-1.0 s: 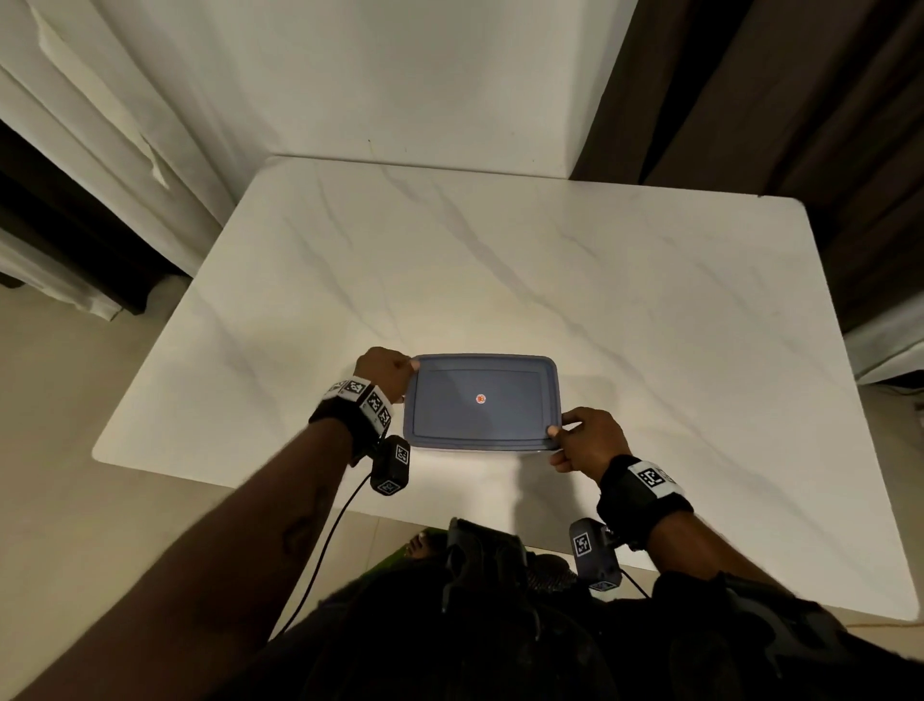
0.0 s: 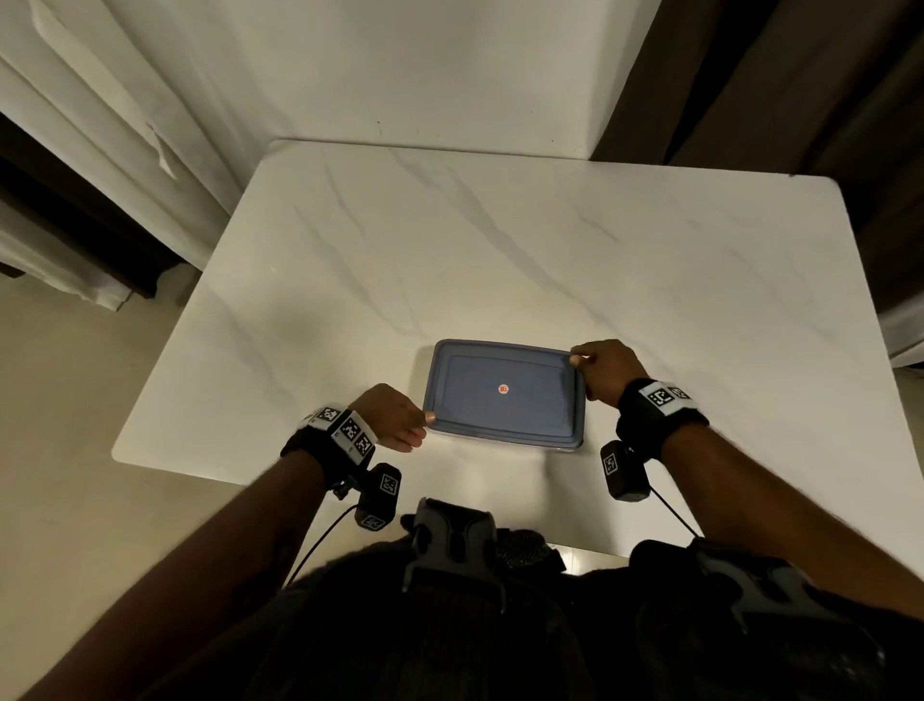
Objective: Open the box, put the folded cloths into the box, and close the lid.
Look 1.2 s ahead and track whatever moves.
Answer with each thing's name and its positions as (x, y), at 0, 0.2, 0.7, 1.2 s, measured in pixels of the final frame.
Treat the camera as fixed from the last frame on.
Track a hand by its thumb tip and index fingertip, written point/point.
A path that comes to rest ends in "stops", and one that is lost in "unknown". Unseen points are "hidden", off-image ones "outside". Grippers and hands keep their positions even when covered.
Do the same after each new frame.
plastic box with blue-grey lid: (505, 393) (503, 394) (495, 392) (440, 413)
left hand: (436, 418)/(426, 429) (430, 420)/(422, 424) (434, 386)/(411, 380) (432, 439)/(402, 387)
right hand: (576, 360)/(574, 358) (581, 364)/(574, 365) (566, 391)/(573, 368) (495, 435)/(475, 396)

